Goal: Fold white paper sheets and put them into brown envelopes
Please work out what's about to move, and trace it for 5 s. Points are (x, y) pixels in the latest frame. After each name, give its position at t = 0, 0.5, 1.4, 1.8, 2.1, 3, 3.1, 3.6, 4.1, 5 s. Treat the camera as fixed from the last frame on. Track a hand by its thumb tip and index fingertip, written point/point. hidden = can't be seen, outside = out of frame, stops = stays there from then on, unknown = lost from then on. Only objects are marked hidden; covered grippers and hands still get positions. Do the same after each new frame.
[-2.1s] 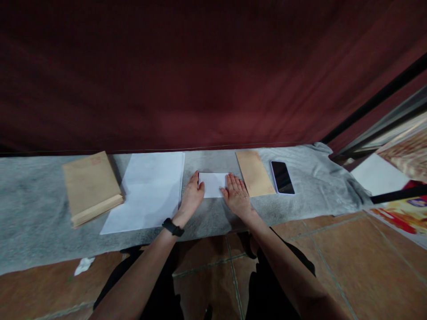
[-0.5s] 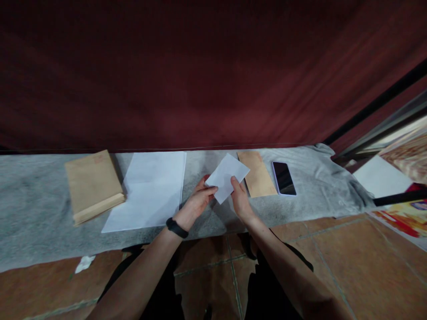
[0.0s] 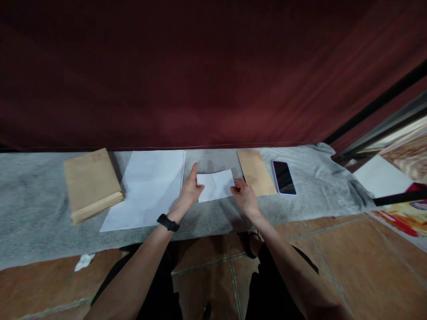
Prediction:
left hand: (203, 186)/(195, 164) (202, 187)/(202, 167) (221, 203)/(221, 187) (213, 201)/(220, 191) (213, 204)/(219, 197) (206, 203)/(211, 201) (206, 203)/(211, 199) (224, 192)/(217, 178) (215, 193)/(216, 178) (206, 192)/(204, 177)
right hand: (233, 188)/(231, 183) (234, 192)/(233, 183) (219, 187)/(217, 179) (214, 189)/(214, 180) (215, 188)/(214, 180) (219, 194)/(222, 179) (219, 194)/(222, 179) (225, 193)/(223, 180) (215, 188)/(216, 177) (223, 191)/(227, 177)

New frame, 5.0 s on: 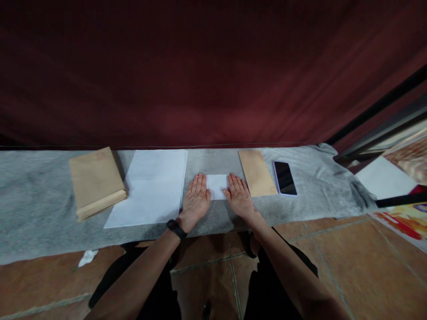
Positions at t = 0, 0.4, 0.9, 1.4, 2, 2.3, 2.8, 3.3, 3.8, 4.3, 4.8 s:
left hand: (207, 192)/(205, 177) (215, 196)/(216, 179) (217, 198)/(219, 182) (217, 198)/(218, 183) (210, 197)/(207, 182) (206, 197)/(204, 181) (216, 199)/(220, 183) (220, 201)/(220, 185) (220, 201)/(220, 186) (217, 200)/(216, 185) unknown
right hand: (224, 190)/(228, 177) (225, 190)/(230, 177) (218, 193)/(219, 180) (221, 194)/(224, 181) (225, 195)/(229, 181) stops

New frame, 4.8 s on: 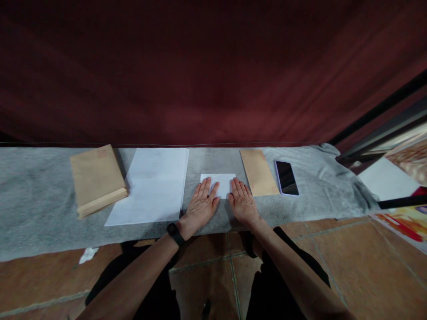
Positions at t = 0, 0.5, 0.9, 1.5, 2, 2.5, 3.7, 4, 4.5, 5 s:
right hand: (230, 195)/(232, 182) (231, 195)/(232, 182) (230, 195)/(232, 182) (225, 191)/(227, 179) (227, 192)/(228, 179) (228, 192)/(229, 179) (230, 193)/(233, 180) (230, 192)/(233, 179) (223, 191)/(224, 178) (226, 191)/(232, 177)

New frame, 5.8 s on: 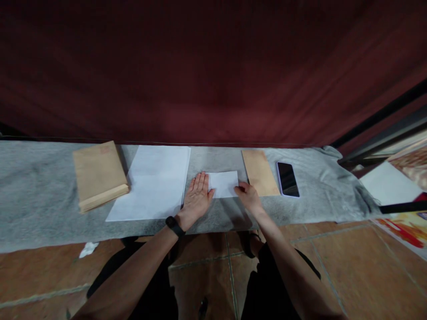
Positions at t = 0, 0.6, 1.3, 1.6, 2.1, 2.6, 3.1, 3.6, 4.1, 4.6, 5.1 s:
folded white paper sheet: (222, 184) (225, 173) (217, 179) (221, 183) (220, 186) stops
left hand: (213, 190)/(208, 176) (217, 182)/(220, 170) (208, 175)/(209, 171) (204, 182)/(203, 171) (206, 191)/(207, 182) (211, 195)/(216, 183) (215, 194)/(213, 179) (211, 193)/(207, 178) (206, 195)/(208, 182) (226, 215)/(221, 196) (220, 209)/(219, 194)
right hand: (235, 187)/(234, 190) (241, 176)/(232, 177) (233, 184)/(235, 177) (236, 184)/(236, 175) (234, 184)/(234, 173) (219, 195)/(216, 182) (220, 194)/(224, 179) (225, 194)/(231, 180) (234, 196)/(237, 182) (235, 196)/(238, 182) (223, 202)/(222, 189)

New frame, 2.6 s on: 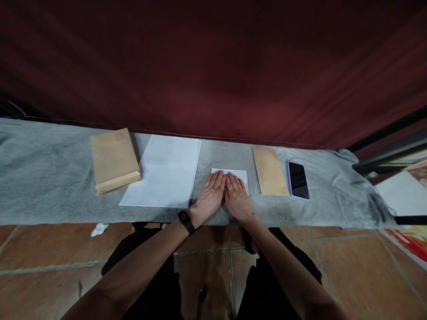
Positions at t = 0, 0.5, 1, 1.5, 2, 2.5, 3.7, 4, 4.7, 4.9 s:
left hand: (220, 189)/(225, 177) (224, 189)/(222, 174) (220, 187)/(216, 172) (215, 188)/(217, 176) (233, 210)/(230, 191) (228, 203)/(227, 189) (222, 188)/(219, 173) (218, 187)/(216, 173) stops
right hand: (227, 190)/(225, 177) (229, 188)/(233, 175) (233, 189)/(240, 176) (242, 192)/(246, 178) (243, 192)/(247, 178) (232, 196)/(231, 184) (229, 185)/(235, 172) (232, 187)/(238, 173) (235, 190)/(240, 176) (228, 193)/(231, 179)

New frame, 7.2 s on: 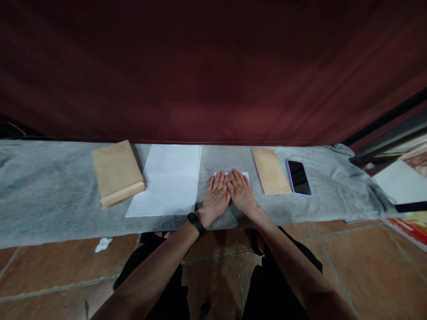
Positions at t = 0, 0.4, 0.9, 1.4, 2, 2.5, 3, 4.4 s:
left hand: (227, 191)/(227, 178) (223, 189)/(220, 175) (219, 188)/(217, 175) (212, 187)/(213, 174) (235, 209)/(231, 189) (227, 206)/(228, 190) (223, 204)/(220, 186) (221, 193)/(218, 180)
right hand: (229, 185)/(230, 174) (232, 186)/(234, 173) (238, 187)/(241, 174) (241, 188)/(245, 176) (242, 188)/(246, 176) (229, 200)/(232, 184) (238, 200)/(243, 183) (229, 191)/(232, 178)

